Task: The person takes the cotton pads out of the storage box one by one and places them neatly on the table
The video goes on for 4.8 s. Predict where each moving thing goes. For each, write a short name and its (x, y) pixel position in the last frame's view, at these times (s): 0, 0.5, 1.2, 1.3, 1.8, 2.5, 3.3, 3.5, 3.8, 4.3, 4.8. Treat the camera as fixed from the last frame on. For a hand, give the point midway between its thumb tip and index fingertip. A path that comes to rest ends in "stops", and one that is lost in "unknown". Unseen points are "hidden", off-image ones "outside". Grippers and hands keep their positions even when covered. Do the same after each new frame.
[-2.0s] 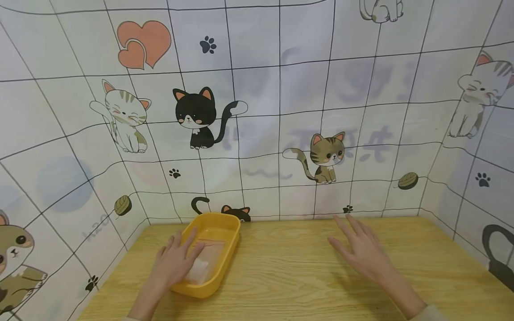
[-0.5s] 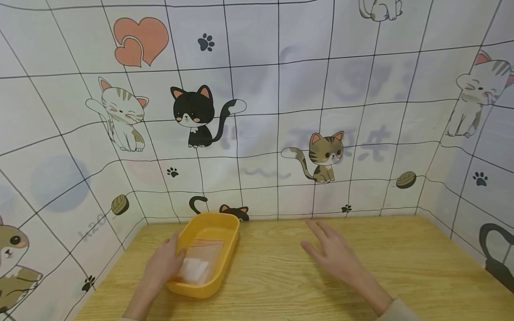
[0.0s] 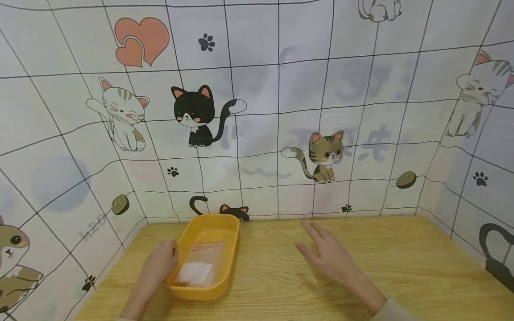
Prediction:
yellow plastic storage box: (205, 257) (206, 256) (210, 255) stops
left hand: (179, 253) (182, 253) (186, 249) (188, 249) (189, 250) stops
right hand: (303, 232) (299, 231) (292, 229) (291, 229) (285, 228) (272, 225) (259, 227) (255, 229) (247, 233) (237, 238) (227, 243)

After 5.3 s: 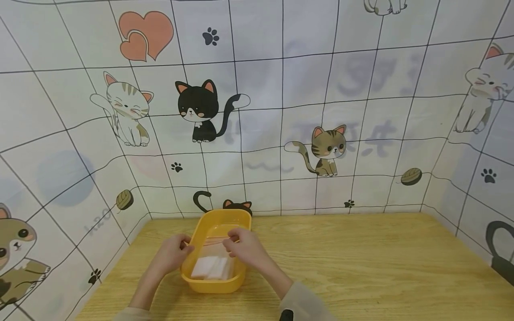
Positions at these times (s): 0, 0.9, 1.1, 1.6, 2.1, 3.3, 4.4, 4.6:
right hand: (228, 239) (224, 252) (223, 253) (224, 252) (225, 249) (218, 244) (221, 239) (222, 238)

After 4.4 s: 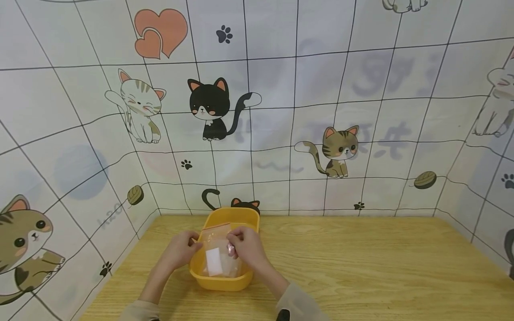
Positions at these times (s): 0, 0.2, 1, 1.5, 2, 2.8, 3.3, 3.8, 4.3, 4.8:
cotton pad in clear zip bag: (219, 250) (219, 249) (223, 242) (229, 233) (236, 226) (254, 218) (264, 216) (275, 219) (278, 225) (279, 230)
right hand: (230, 237) (230, 237) (235, 230) (242, 221) (250, 217) (266, 210) (276, 209) (285, 210) (288, 215) (288, 219)

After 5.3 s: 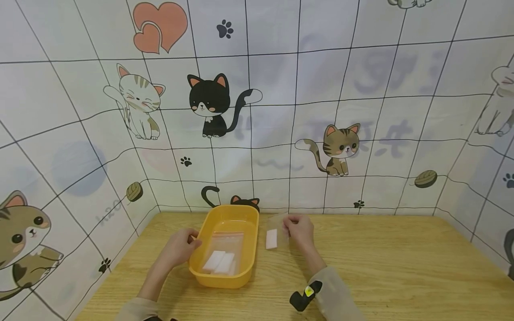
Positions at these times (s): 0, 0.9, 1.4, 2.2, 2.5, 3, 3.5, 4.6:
right hand: (288, 220) (291, 224) (291, 224) (293, 227) (295, 226) (297, 224) (299, 223) (286, 212)

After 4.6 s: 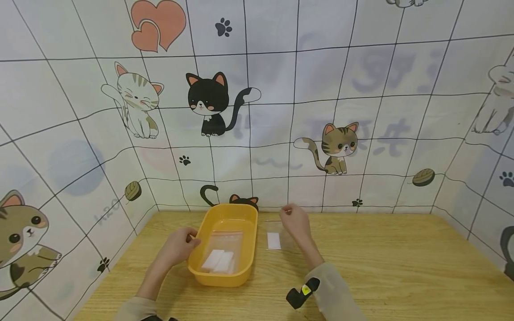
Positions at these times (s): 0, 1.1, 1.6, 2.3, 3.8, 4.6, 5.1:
right hand: (285, 211) (264, 209) (252, 216) (238, 228) (234, 241) stops

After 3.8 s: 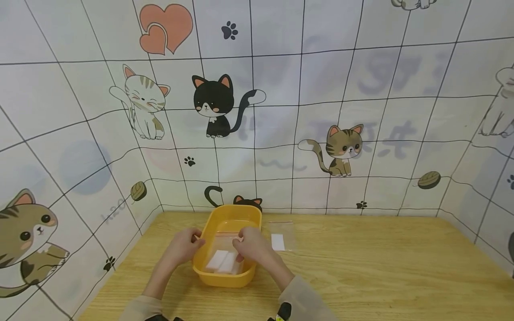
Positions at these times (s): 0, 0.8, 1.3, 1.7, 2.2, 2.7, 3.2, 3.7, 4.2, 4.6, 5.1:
cotton pad in clear zip bag: (223, 252) (223, 252) (220, 252) (219, 252) (219, 251) (219, 250) (219, 246) (219, 245) (221, 241) (222, 236) (228, 229)
right hand: (238, 241) (239, 246) (236, 244) (235, 243) (234, 247) (230, 242) (227, 238) (226, 235) (230, 231) (230, 226) (236, 219)

